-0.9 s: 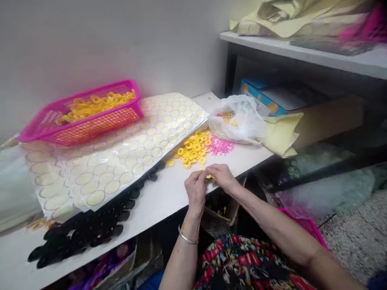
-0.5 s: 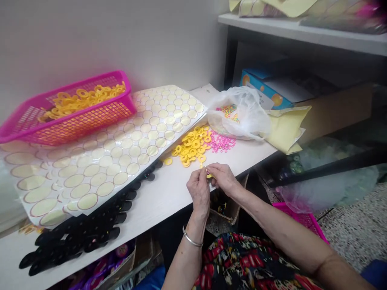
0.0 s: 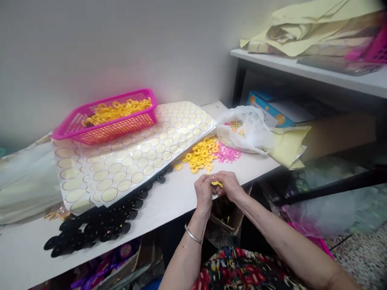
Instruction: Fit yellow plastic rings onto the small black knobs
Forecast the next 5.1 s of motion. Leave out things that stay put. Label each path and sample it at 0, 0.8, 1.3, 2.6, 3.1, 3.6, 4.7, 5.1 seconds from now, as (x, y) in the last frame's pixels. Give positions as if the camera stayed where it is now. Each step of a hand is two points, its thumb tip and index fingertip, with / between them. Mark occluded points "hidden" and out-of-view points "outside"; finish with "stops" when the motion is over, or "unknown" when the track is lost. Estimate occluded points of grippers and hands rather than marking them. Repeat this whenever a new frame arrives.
yellow plastic ring: (216, 184) (216, 183) (222, 184) (264, 246) (260, 240) (241, 222) (219, 208) (218, 210)
left hand: (214, 175)/(214, 181) (213, 172)/(214, 182) (226, 195)/(223, 183) (265, 248)/(269, 239) (263, 243)/(267, 235) (241, 227)/(244, 222) (222, 212)/(221, 204) (225, 212)/(223, 207)
right hand: (214, 177)/(212, 178) (214, 172)/(214, 180) (219, 191)/(219, 186) (264, 269)/(250, 224) (262, 252)/(244, 221) (238, 236)/(226, 218) (225, 229)/(208, 205) (219, 208)/(211, 205)

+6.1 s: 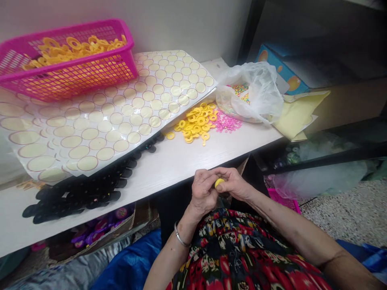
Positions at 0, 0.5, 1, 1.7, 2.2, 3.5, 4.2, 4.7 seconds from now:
yellow plastic ring: (220, 184) (222, 180) (244, 190) (266, 194) (280, 214) (257, 205) (243, 205) (235, 203)
small black knob: hidden (215, 183) (234, 191) (256, 196) (272, 211) hidden hidden hidden
left hand: (223, 186)/(223, 180) (226, 185)/(221, 177) (246, 195)/(238, 182) (265, 200)/(262, 186) (279, 217)/(286, 203) (264, 214)/(266, 204) (257, 218)/(249, 198) (247, 210)/(241, 196)
right hand: (216, 190)/(209, 175) (225, 186)/(216, 173) (242, 198)/(238, 185) (276, 203)/(262, 181) (284, 231)/(263, 201) (256, 213)/(247, 197) (241, 211)/(234, 200) (236, 212)/(228, 195)

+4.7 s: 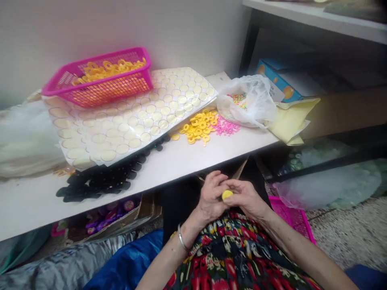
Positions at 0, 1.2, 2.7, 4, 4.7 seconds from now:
yellow plastic ring: (227, 195) (214, 177) (237, 197) (232, 205) hidden
small black knob: hidden (210, 180) (228, 193) (231, 197) hidden
left hand: (238, 202)/(234, 190) (207, 183)/(216, 172) (230, 207)/(230, 178) (243, 220)/(233, 180) (172, 157)/(167, 153)
right hand: (226, 201)/(221, 188) (222, 174)/(213, 171) (239, 202)/(230, 178) (226, 210)/(221, 189) (225, 184)/(218, 176)

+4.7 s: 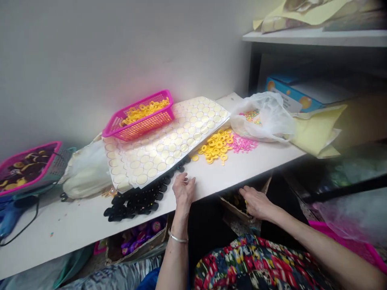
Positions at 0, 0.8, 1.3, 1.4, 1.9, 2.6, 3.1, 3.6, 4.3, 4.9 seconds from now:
small black knob: hidden (177, 168) (181, 168) (184, 168) (230, 170) stops
tiny pink plastic piece: hidden hidden hidden hidden hidden (238, 161) hidden hidden (232, 169) (231, 169)
left hand: (193, 177)/(188, 173) (183, 166)/(179, 174) (187, 168)/(183, 167) (189, 168)/(185, 166) (235, 174)/(231, 169) (236, 172)/(233, 168) (233, 173)/(233, 170) (234, 173)/(233, 171) (235, 173)/(232, 170) (234, 175)/(228, 166)
right hand: (250, 205)/(240, 196) (248, 158)/(245, 159) (241, 157)/(240, 160) (238, 162)/(238, 166) (241, 160)/(240, 163) (239, 162)/(236, 164) (233, 167)/(233, 172) (231, 167)/(229, 170) (229, 158)/(227, 161) (229, 156)/(229, 154)

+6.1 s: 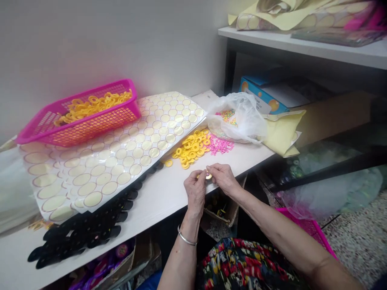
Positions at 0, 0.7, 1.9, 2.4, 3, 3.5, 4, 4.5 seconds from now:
small black knob: (203, 178) (207, 180) hidden (226, 203) hidden hidden hidden (220, 205)
yellow plastic ring: (209, 176) (209, 177) (209, 174) (227, 199) (238, 219) (234, 222) (230, 221) (222, 211)
tiny pink plastic piece: (207, 171) (208, 172) hidden (227, 200) hidden hidden hidden hidden
left hand: (206, 171)/(206, 173) (207, 169)/(208, 172) (210, 184)/(204, 174) (237, 209)/(230, 191) (248, 233)/(246, 216) (244, 232)/(244, 220) (238, 229)/(237, 216) (207, 215)/(210, 200)
right hand: (208, 167)/(207, 173) (206, 166)/(206, 174) (208, 177)/(209, 175) (236, 187)/(228, 194) (241, 229)/(233, 216) (232, 228)/(227, 211) (230, 235)/(219, 218) (218, 217)/(214, 207)

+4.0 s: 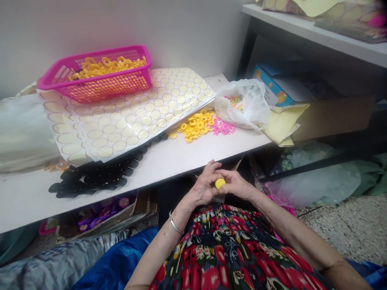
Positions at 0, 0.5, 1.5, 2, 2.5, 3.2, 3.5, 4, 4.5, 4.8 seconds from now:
left hand: (225, 190)/(226, 181) (201, 178)/(206, 167) (166, 132)/(166, 140) (198, 154)/(195, 158) (204, 153)/(199, 151) (204, 153)/(200, 152) (203, 152)/(199, 154) stops
right hand: (218, 191)/(212, 180) (210, 183)/(207, 176) (230, 134)/(227, 135) (229, 139)/(226, 141) (226, 138)/(225, 141) (217, 141)/(216, 143) (201, 146)/(200, 150) (203, 148)/(201, 152) (201, 126)/(199, 122) (201, 128)/(198, 127)

